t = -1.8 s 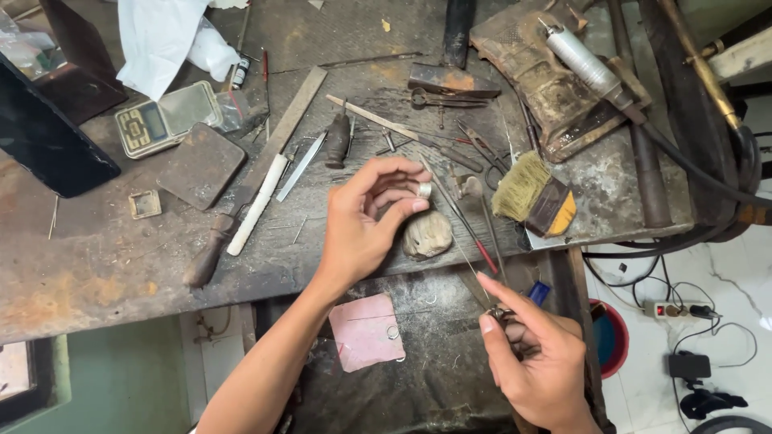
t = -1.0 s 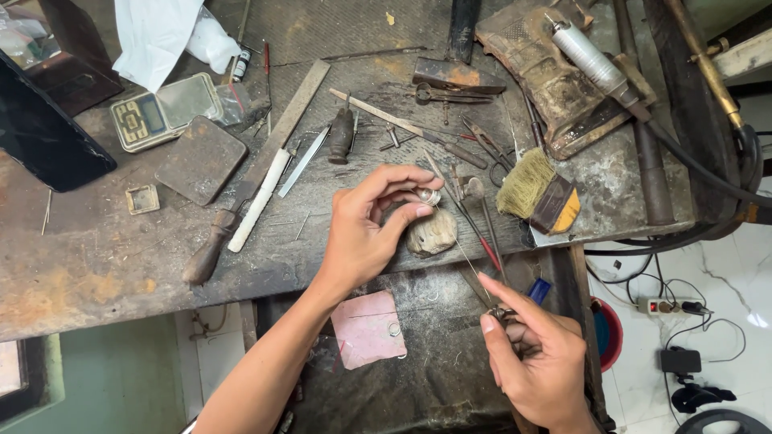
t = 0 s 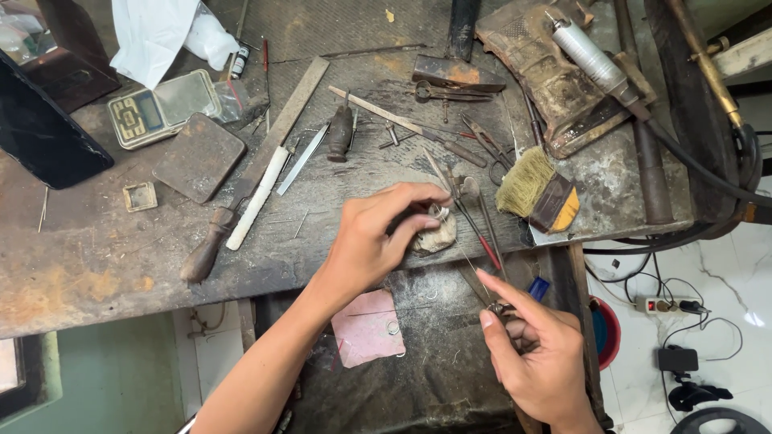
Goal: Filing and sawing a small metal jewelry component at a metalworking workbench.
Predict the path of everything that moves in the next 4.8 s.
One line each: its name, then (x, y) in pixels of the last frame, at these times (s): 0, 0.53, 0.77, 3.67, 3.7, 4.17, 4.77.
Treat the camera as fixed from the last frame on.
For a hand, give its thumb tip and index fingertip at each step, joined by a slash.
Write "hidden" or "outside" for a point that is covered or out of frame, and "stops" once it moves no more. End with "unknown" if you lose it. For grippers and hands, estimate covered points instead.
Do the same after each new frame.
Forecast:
small silver wire coil ring: (440, 213) (464, 241) (486, 303) (408, 374) (407, 374) (405, 375) (465, 373)
jeweler's saw with wooden handle: (495, 271) (489, 258) (491, 261) (405, 347) (405, 346) (404, 347) (455, 364)
left hand: (434, 213)/(442, 197) (455, 244)/(472, 233) (459, 294)/(496, 294) unknown
right hand: (484, 313)/(481, 270) (480, 307)/(481, 262) (482, 320)/(495, 255) (410, 281)/(409, 289) (409, 282)/(410, 291) (409, 278)/(410, 295) outside

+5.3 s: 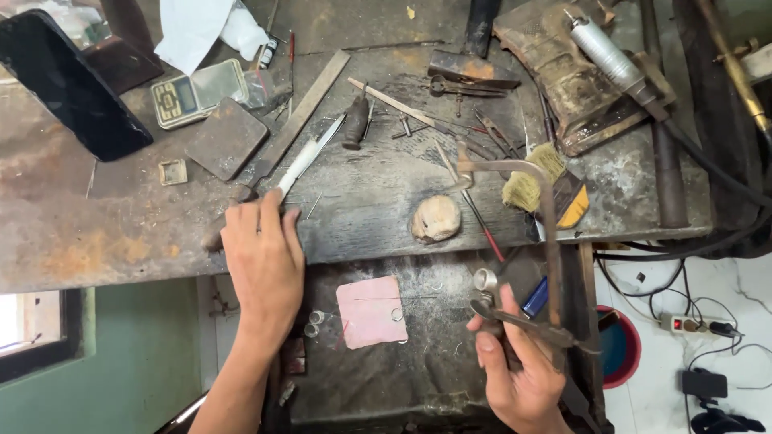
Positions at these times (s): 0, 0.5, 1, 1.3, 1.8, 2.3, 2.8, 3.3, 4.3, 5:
small silver wire coil ring: (485, 280) (448, 264) (465, 260) (476, 258) (453, 190) (451, 192) stops
jeweler's saw with wooden handle: (531, 265) (478, 251) (465, 275) (509, 234) (472, 174) (474, 193) (477, 224) (477, 229) (478, 228) (476, 221)
white wax candle stick: (289, 181) (355, 231) (388, 265) (298, 206) (277, 195) stops
left hand: (293, 208)/(274, 193) (346, 255)/(347, 249) (379, 272)/(390, 280) (300, 218)/(291, 202) (445, 193)/(463, 181) (444, 193)/(454, 190) (441, 198)/(449, 196) (440, 195)/(427, 197) (440, 197)/(422, 201) (438, 195)/(421, 201)
right hand: (487, 337)/(503, 294) (457, 317)/(469, 287) (449, 330)/(462, 303) (487, 330)/(502, 281) (468, 271)/(485, 216) (476, 291)/(494, 231) (468, 325)/(495, 270) (481, 314)/(487, 283) (480, 317)/(484, 285) (472, 313)/(478, 281)

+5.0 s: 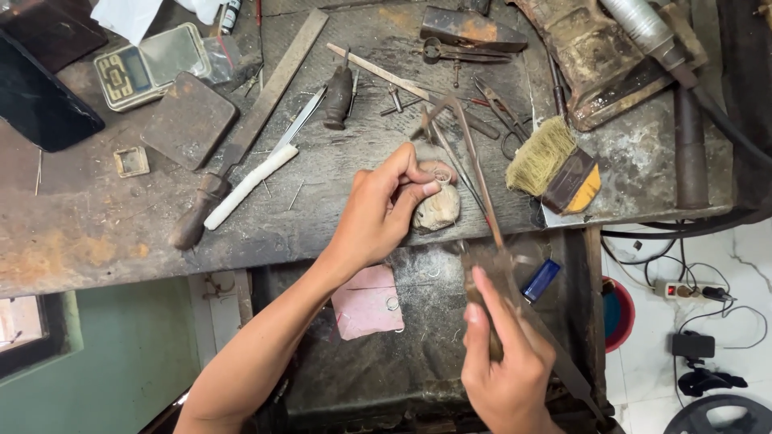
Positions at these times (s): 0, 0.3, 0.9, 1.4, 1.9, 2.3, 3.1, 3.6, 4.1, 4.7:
jeweler's saw with wooden handle: (476, 210) (480, 216) (476, 207) (481, 238) (477, 216) (476, 208) (473, 211) (482, 235) (473, 210) (484, 232)
right hand: (473, 312)/(480, 277) (488, 312)/(494, 278) (475, 310)/(480, 276) (483, 327)/(488, 296) (475, 309)/(482, 280) (474, 311)/(483, 279) (470, 309)/(480, 280) (479, 325)/(488, 298) (471, 305)/(481, 279) (482, 320)/(489, 293)

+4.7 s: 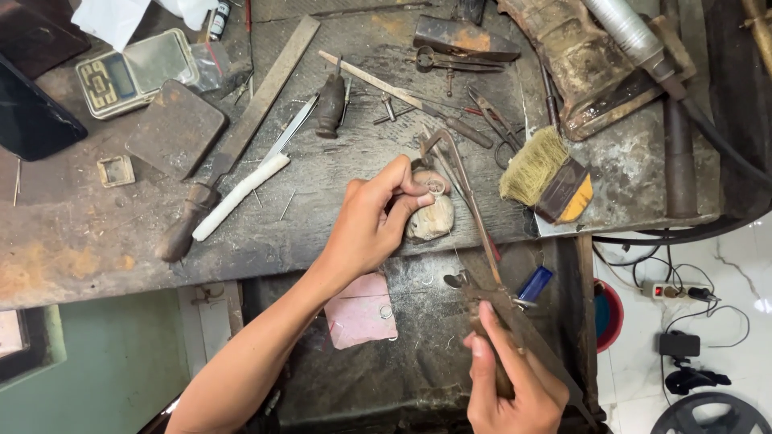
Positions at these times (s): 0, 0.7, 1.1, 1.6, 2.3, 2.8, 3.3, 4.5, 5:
jeweler's saw with wooden handle: (478, 244) (480, 244) (473, 230) (477, 229) (479, 228) (477, 229) (472, 207) (463, 195) (463, 196)
left hand: (425, 196)/(402, 202) (426, 195)/(403, 202) (426, 196)/(402, 203) (425, 195)/(403, 201) (425, 194)/(403, 200) (427, 195)/(403, 202) (428, 187)/(426, 188) (432, 191)/(438, 184) (431, 190)/(432, 190)
right hand: (477, 333)/(483, 305) (479, 334)/(482, 303) (474, 328)/(482, 296) (476, 330)/(484, 295) (477, 328)/(483, 295) (479, 330)/(484, 298) (481, 307)/(489, 271) (473, 296)/(480, 257) (468, 302)/(474, 269)

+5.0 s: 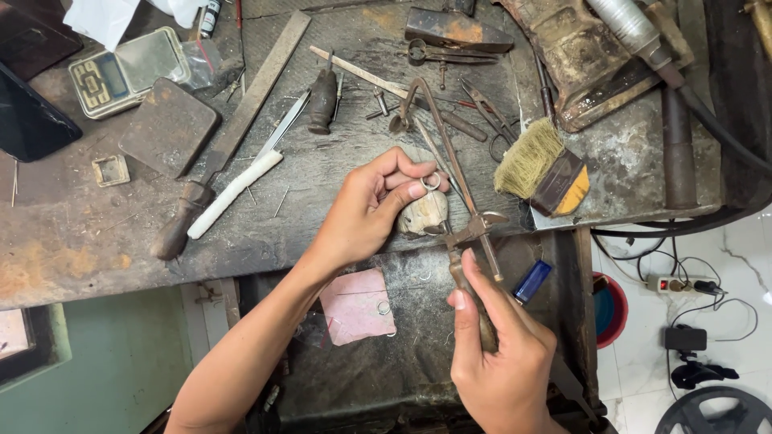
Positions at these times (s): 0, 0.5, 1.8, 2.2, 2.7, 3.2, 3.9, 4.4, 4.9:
jeweler's saw with wooden handle: (456, 190) (464, 209) (463, 216) (458, 209) (451, 191) (466, 220) (466, 219) (448, 187) (465, 223)
right hand: (462, 296)/(468, 264) (469, 314)/(475, 282) (471, 314)/(480, 278) (468, 308)/(475, 274) (462, 299)/(470, 266) (471, 319)/(479, 285) (469, 321)/(478, 286) (460, 295)/(468, 260) (472, 321)/(479, 287)

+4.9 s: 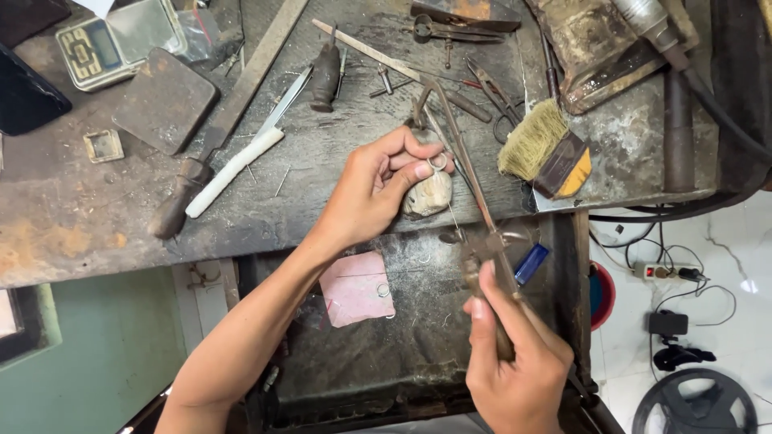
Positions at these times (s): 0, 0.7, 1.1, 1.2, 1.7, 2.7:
jeweler's saw with wooden handle: (470, 199) (468, 193) (463, 176) (459, 170) (474, 146) (473, 147)
left hand: (429, 166)/(426, 168) (430, 164)/(426, 169) (430, 165)/(425, 169) (431, 165)/(424, 169) (431, 154)/(453, 137) (436, 171)/(445, 161)
right hand: (475, 296)/(483, 263) (471, 290)/(481, 257) (475, 283)/(480, 250) (472, 272)/(479, 239) (483, 259)/(487, 213) (498, 256)/(500, 210)

